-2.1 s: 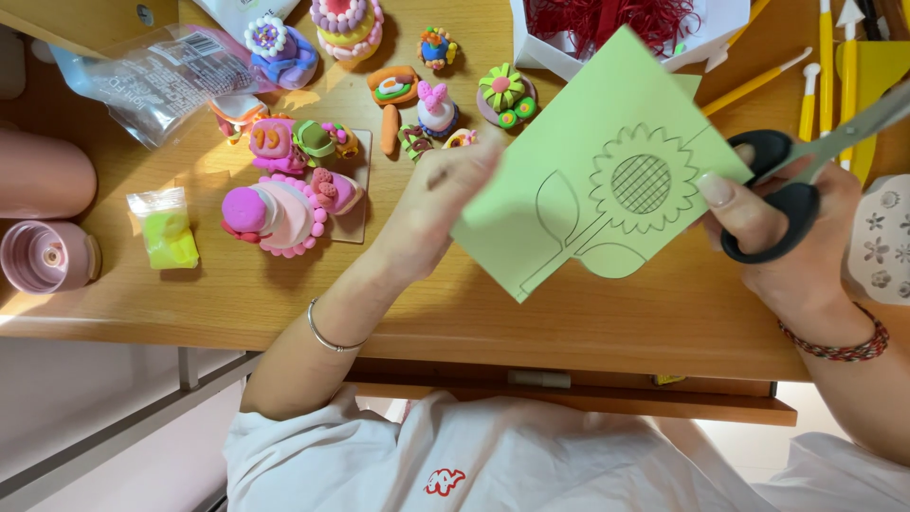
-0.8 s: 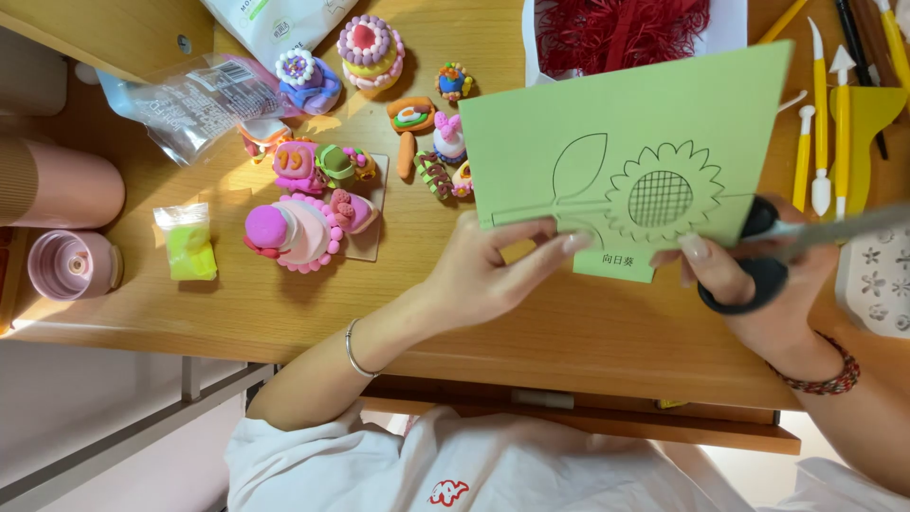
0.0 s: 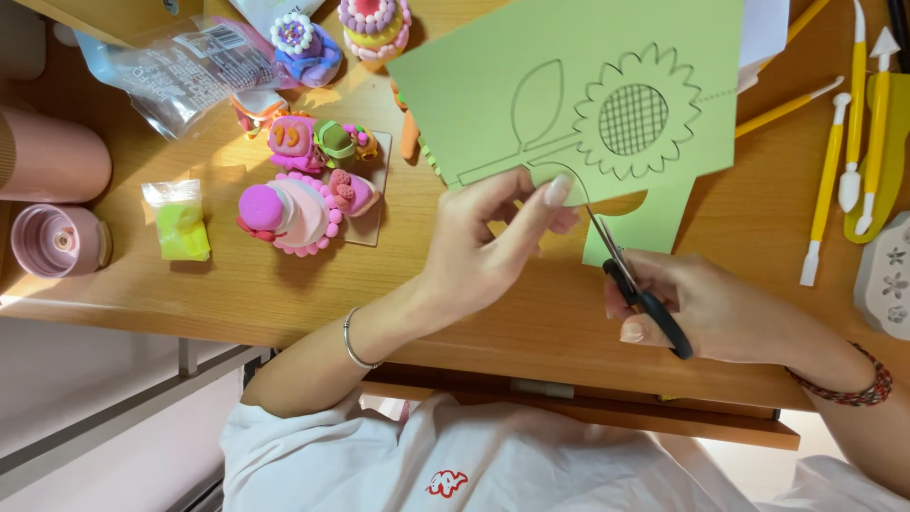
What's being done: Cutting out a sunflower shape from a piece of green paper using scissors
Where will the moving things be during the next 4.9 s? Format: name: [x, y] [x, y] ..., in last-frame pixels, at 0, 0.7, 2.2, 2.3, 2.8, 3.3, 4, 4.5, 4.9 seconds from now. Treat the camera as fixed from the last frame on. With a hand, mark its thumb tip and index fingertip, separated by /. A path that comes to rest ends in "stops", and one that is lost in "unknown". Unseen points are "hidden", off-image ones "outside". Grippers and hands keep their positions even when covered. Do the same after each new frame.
green paper with sunflower drawing: [580, 97] [602, 114] [614, 127] [613, 128] [613, 133] [615, 134] [616, 135] [595, 154] [593, 146]
left hand: [560, 189]/[541, 232] [577, 208]/[554, 245] [589, 219]/[561, 256] [590, 220]/[560, 257] [589, 226]/[563, 262] [590, 229]/[578, 257] stops
right hand: [613, 327]/[620, 314] [614, 321]/[612, 307] [622, 319]/[615, 311] [623, 321]/[613, 310] [627, 325]/[609, 309] [622, 324]/[579, 282] [635, 329]/[605, 303] [625, 323]/[609, 308] [628, 323]/[613, 314]

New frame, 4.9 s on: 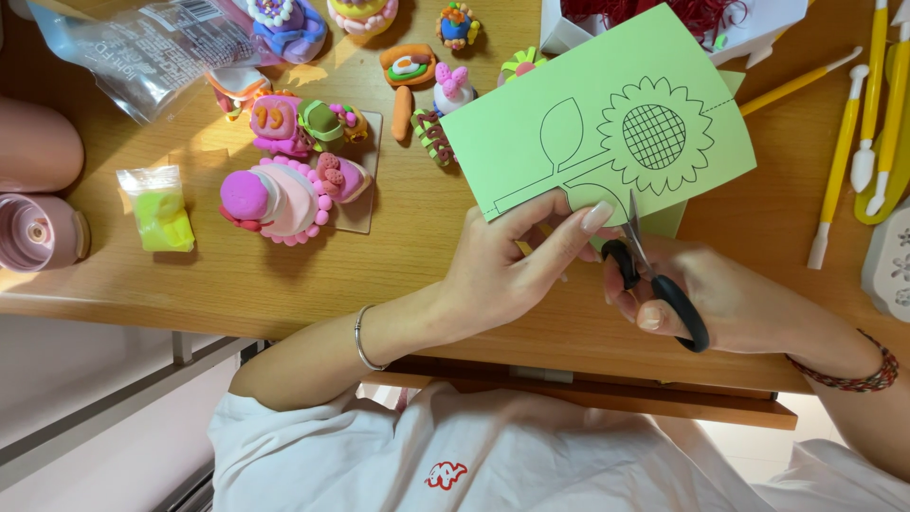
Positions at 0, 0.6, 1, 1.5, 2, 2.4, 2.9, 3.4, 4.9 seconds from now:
left hand: [596, 216]/[586, 248] [594, 216]/[597, 241] [595, 214]/[592, 247] [595, 215]/[597, 244] [592, 216]/[598, 241] [592, 215]/[596, 243] [595, 219]/[564, 258] [592, 218]/[560, 259] [590, 216]/[576, 252]
right hand: [632, 311]/[616, 301] [633, 311]/[623, 305] [634, 311]/[629, 310] [634, 312]/[632, 310] [634, 312]/[635, 313] [630, 310]/[637, 313] [634, 314]/[628, 309] [633, 313]/[635, 313] [637, 308]/[653, 319]

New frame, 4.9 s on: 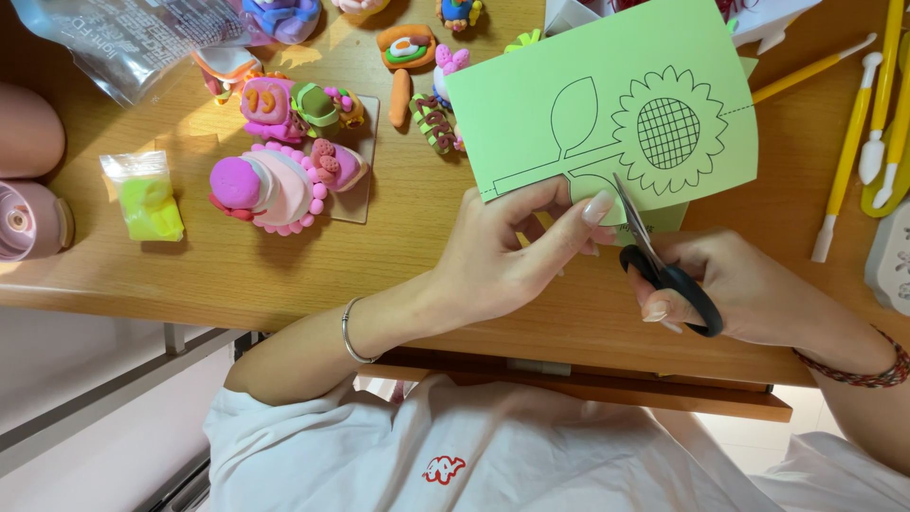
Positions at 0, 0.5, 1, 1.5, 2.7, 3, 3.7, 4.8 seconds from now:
green paper with sunflower drawing: [606, 108] [619, 125] [615, 127] [618, 125] [616, 119] [614, 118] [612, 118] [625, 134]
left hand: [601, 207]/[584, 245] [606, 219]/[582, 258] [606, 217]/[566, 259] [605, 217]/[577, 258] [600, 211]/[582, 229] [599, 211]/[579, 230] [598, 214]/[591, 236] [598, 213]/[577, 245]

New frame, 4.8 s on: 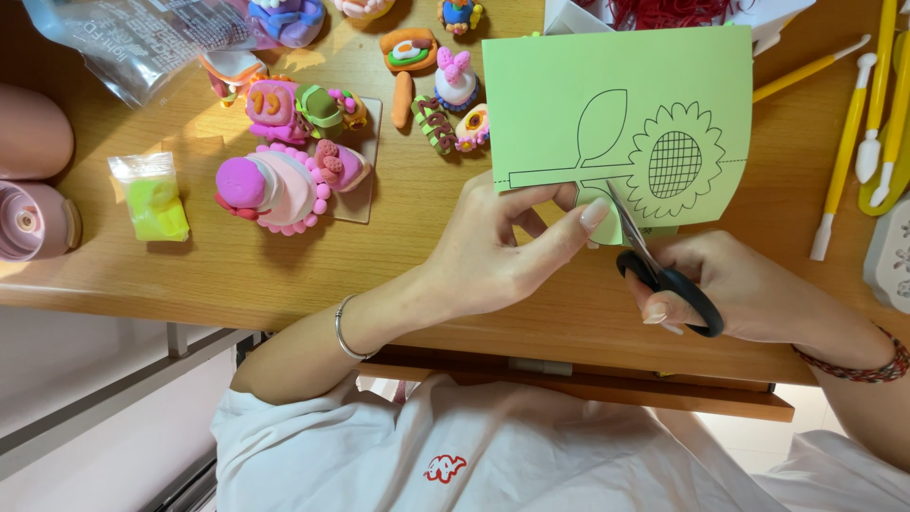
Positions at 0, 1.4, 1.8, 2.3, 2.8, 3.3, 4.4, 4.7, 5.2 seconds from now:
green paper with sunflower drawing: [621, 129] [624, 131] [626, 131] [641, 140] [644, 141] [643, 146] [627, 153] [628, 161] [624, 170]
black-handled scissors: [655, 270] [658, 270] [657, 272] [656, 277] [657, 281] [660, 287] [655, 289] [646, 290] [642, 296]
left hand: [595, 207]/[575, 239] [595, 208]/[572, 238] [594, 213]/[566, 246] [598, 221]/[565, 253] [598, 230]/[567, 262] [597, 236]/[570, 271] [575, 186]/[547, 214] [573, 186]/[536, 230] [573, 191]/[524, 245]
right hand: [647, 304]/[664, 314] [644, 305]/[666, 311] [639, 312]/[663, 316] [638, 316]/[662, 320] [639, 328]/[656, 323] [640, 332]/[662, 327] [639, 338]/[656, 326] [631, 340]/[659, 327] [632, 344]/[650, 332]

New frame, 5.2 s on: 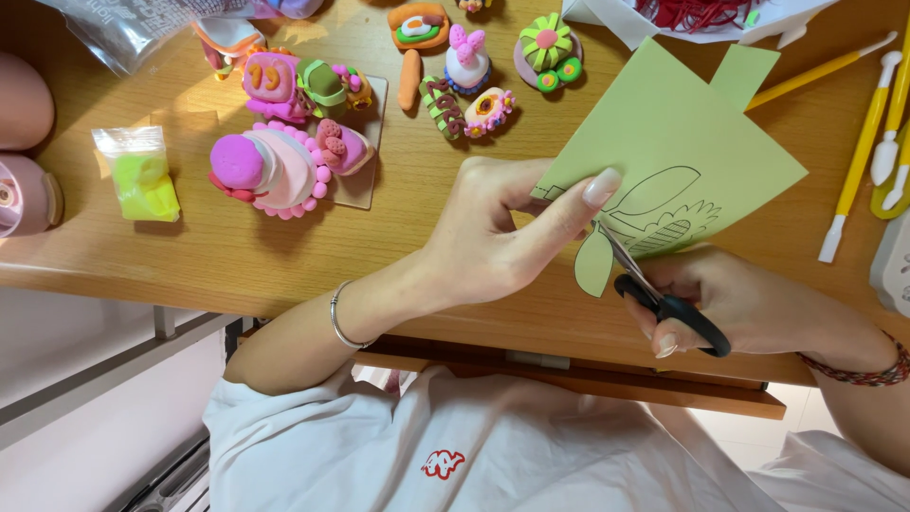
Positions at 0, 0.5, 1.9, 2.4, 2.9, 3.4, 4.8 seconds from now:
green paper with sunflower drawing: [661, 164] [658, 164] [660, 179] [663, 181] [664, 187] [660, 191] [665, 163]
left hand: [606, 185]/[546, 240] [603, 188]/[543, 241] [610, 198]/[527, 234] [608, 201]/[529, 238] [612, 206]/[530, 242] [612, 208]/[529, 238] [602, 194]/[553, 255]

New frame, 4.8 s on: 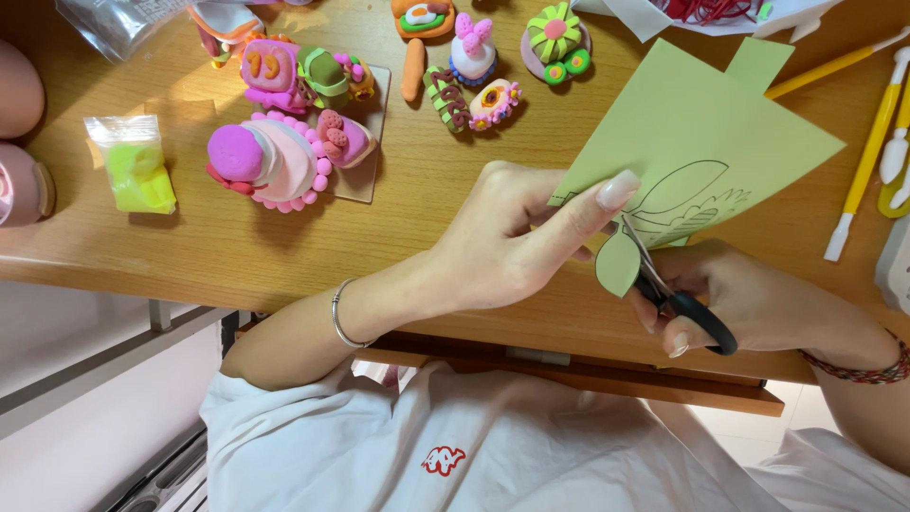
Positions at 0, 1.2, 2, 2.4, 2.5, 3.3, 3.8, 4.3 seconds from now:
green paper with sunflower drawing: [685, 159] [676, 143] [687, 146] [699, 155] [699, 154] [730, 154] [713, 143] [710, 143]
black-handled scissors: [668, 294] [681, 287] [680, 287] [666, 292] [664, 292] [688, 293] stops
left hand: [619, 191]/[564, 253] [642, 238]/[639, 269] [648, 254]/[632, 256] [636, 217]/[583, 219] [627, 204]/[592, 215] [622, 220]/[584, 244] stops
right hand: [660, 344]/[657, 327] [669, 334]/[657, 320] [676, 331]/[657, 321] [653, 339]/[645, 317] [659, 340]/[638, 317] [686, 355]/[667, 323] [684, 348]/[679, 322] [691, 340]/[686, 320]

